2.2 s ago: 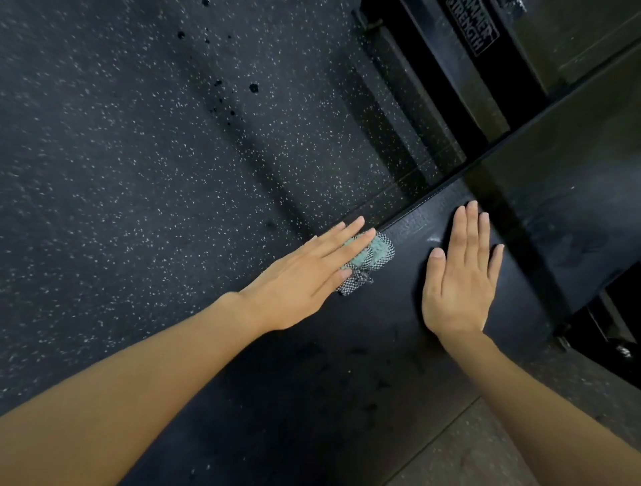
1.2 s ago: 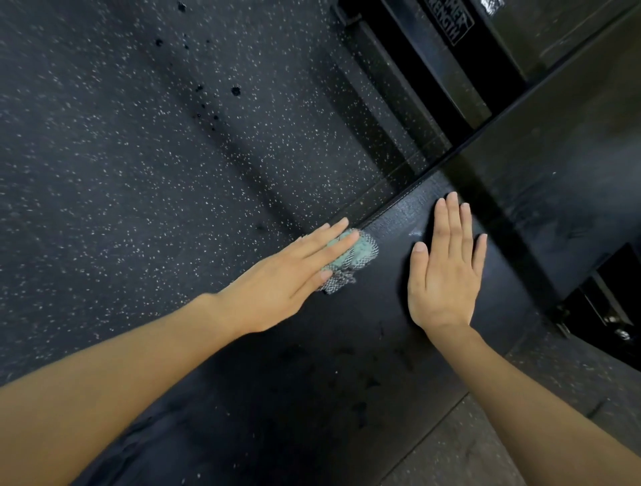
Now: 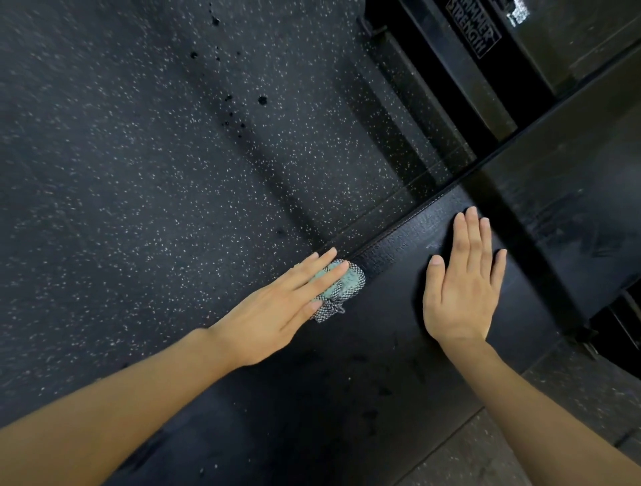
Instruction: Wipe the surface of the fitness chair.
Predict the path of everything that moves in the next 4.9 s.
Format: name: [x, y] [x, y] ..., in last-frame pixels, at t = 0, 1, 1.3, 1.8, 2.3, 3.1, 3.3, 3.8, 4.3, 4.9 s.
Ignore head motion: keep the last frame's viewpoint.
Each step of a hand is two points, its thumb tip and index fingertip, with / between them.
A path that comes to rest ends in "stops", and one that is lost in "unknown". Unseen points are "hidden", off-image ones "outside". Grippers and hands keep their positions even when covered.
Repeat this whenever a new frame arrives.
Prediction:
green mesh cleaning cloth: [338, 285] [355, 277] [314, 306] [259, 346] [236, 361] [279, 330] [253, 349] [253, 348] [294, 316] [253, 345]
left hand: [321, 299]/[346, 260] [340, 288]/[364, 252] [296, 322]/[320, 281] [239, 364]/[264, 316] [220, 373]/[239, 329] [260, 338]/[286, 301] [234, 359]/[260, 321] [238, 355]/[261, 316] [273, 324]/[295, 286] [238, 352]/[258, 312]
right hand: [440, 256]/[466, 215] [440, 257]/[461, 216] [438, 260]/[460, 218] [353, 324]/[382, 279] [317, 351]/[348, 308] stops

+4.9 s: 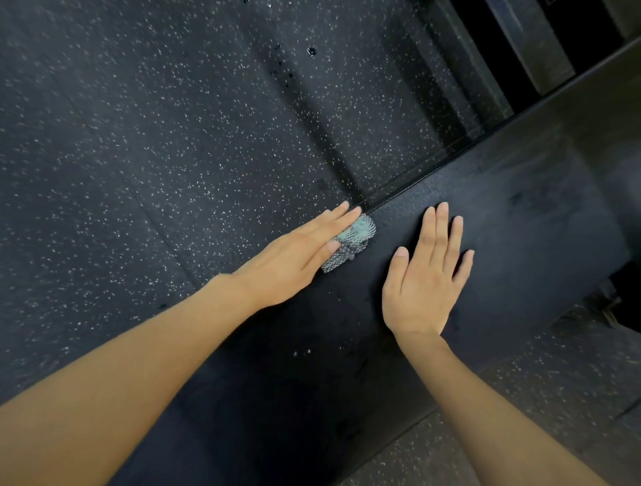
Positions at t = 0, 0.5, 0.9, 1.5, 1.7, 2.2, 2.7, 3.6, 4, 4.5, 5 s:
green mesh cleaning cloth: [351, 236] [384, 215] [359, 232] [302, 269] [281, 282] [281, 283] [312, 263] [307, 265] [284, 280] [264, 293] [274, 286]
left hand: [336, 241]/[356, 206] [363, 221]/[386, 190] [338, 238]/[363, 206] [283, 275]/[307, 243] [260, 289]/[285, 259] [263, 288]/[288, 253] [290, 268]/[315, 236] [288, 269]/[312, 236] [260, 286]/[287, 253] [244, 298]/[270, 263] [256, 295]/[277, 257]
right hand: [407, 250]/[438, 211] [404, 251]/[433, 212] [388, 262]/[395, 216] [327, 309]/[336, 262] [318, 316]/[328, 268] [319, 315]/[329, 266] [320, 314]/[329, 269] [320, 314]/[330, 268] [320, 314]/[328, 266] [319, 314]/[327, 266] [303, 315]/[323, 269]

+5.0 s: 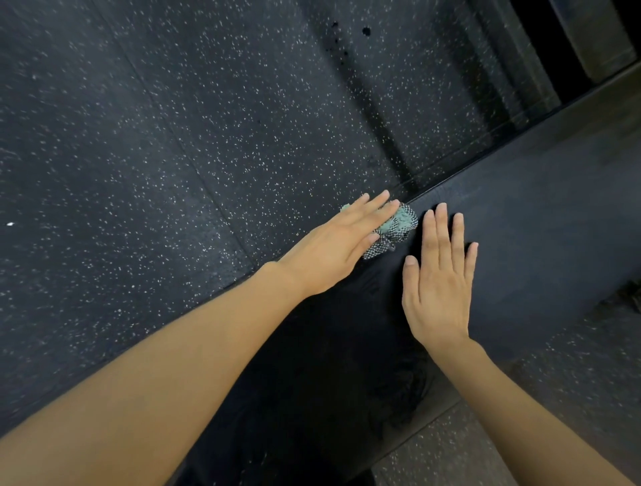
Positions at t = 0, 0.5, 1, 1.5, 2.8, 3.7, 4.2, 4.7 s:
green mesh cleaning cloth: [390, 225] [314, 268] [368, 240] [326, 264] [290, 285] [314, 269] [249, 308] [208, 334]
left hand: [372, 233]/[391, 199] [296, 279]/[321, 242] [350, 244]/[373, 209] [305, 274]/[332, 239] [269, 291]/[296, 259] [294, 276]/[317, 243] [229, 317]/[253, 285] [188, 343]/[214, 304]
right hand: [416, 254]/[433, 212] [371, 292]/[385, 248] [371, 292]/[385, 250] [372, 290]/[383, 247] [372, 292]/[384, 247] [370, 293]/[382, 247] [305, 328]/[325, 281] [285, 342]/[304, 295]

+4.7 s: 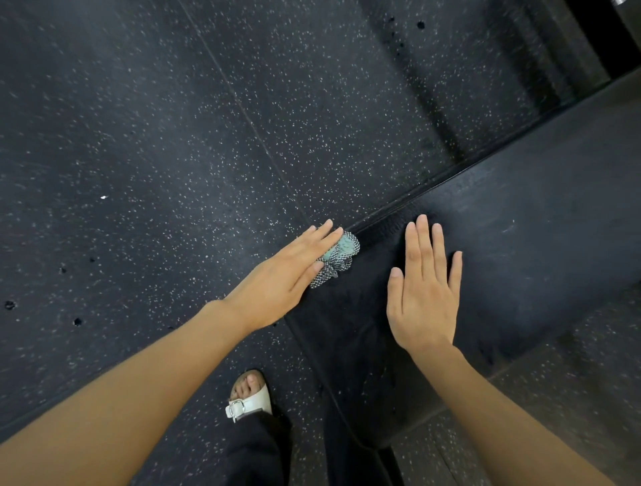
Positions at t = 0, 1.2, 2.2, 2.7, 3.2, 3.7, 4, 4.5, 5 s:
green mesh cleaning cloth: [335, 253] [343, 249] [347, 248] [348, 243] [297, 275] [291, 306] [308, 351] [292, 299] [306, 336]
left hand: [318, 261]/[340, 227] [327, 252]/[348, 224] [332, 252]/[352, 220] [329, 251]/[349, 221] [291, 295]/[287, 255] [298, 326]/[274, 292] [320, 370]/[294, 333] [295, 311]/[271, 277] [314, 355]/[293, 317]
right hand: [400, 266]/[416, 225] [401, 266]/[417, 223] [401, 266]/[417, 223] [400, 266]/[414, 222] [394, 273]/[396, 227] [344, 305]/[330, 263] [347, 314]/[332, 271] stops

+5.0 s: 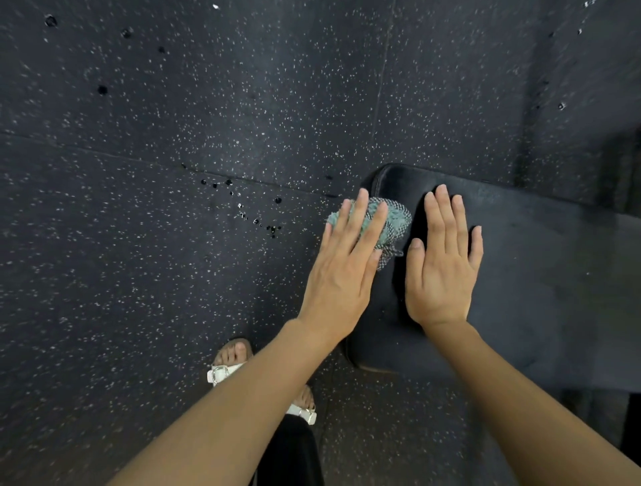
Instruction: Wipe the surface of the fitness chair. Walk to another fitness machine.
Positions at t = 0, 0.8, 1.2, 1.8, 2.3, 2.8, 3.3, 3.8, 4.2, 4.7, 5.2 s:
green mesh cleaning cloth: [378, 225] [383, 227] [369, 302] [363, 344] [347, 436] hidden hidden hidden hidden hidden hidden
left hand: [372, 246]/[378, 202] [378, 240]/[379, 197] [365, 321]/[377, 277] [353, 358]/[366, 323] [293, 396]/[356, 388] unknown
right hand: [421, 237]/[435, 193] [421, 237]/[435, 192] [421, 237]/[433, 194] [396, 338]/[402, 294] [394, 413]/[364, 361] unknown

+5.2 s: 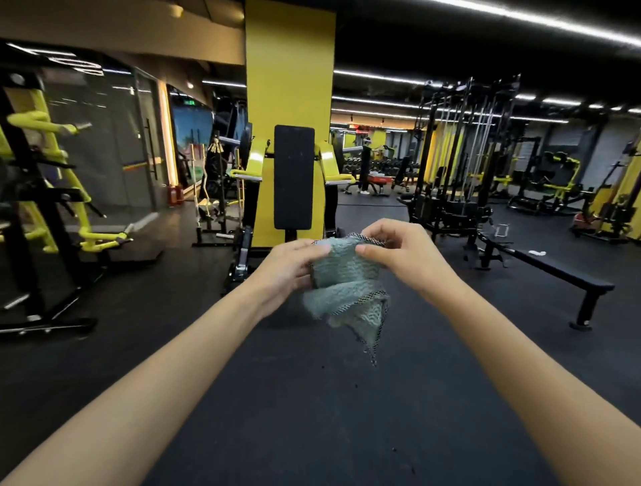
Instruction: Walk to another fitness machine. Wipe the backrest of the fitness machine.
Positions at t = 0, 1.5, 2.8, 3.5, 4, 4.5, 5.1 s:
green mesh cleaning cloth: [347, 288] [233, 224] [223, 188] [258, 178] [272, 167] [282, 157] [283, 139]
left hand: [326, 242]/[335, 251] [229, 205]/[223, 205] [219, 183]/[219, 180] [254, 175]/[254, 173] [268, 164]/[268, 162] [278, 154]/[279, 152] [278, 134]/[278, 132]
right hand: [353, 247]/[358, 246] [242, 204]/[240, 205] [230, 184]/[230, 178] [264, 175]/[262, 171] [277, 164]/[275, 161] [287, 153]/[286, 152] [287, 132]/[287, 132]

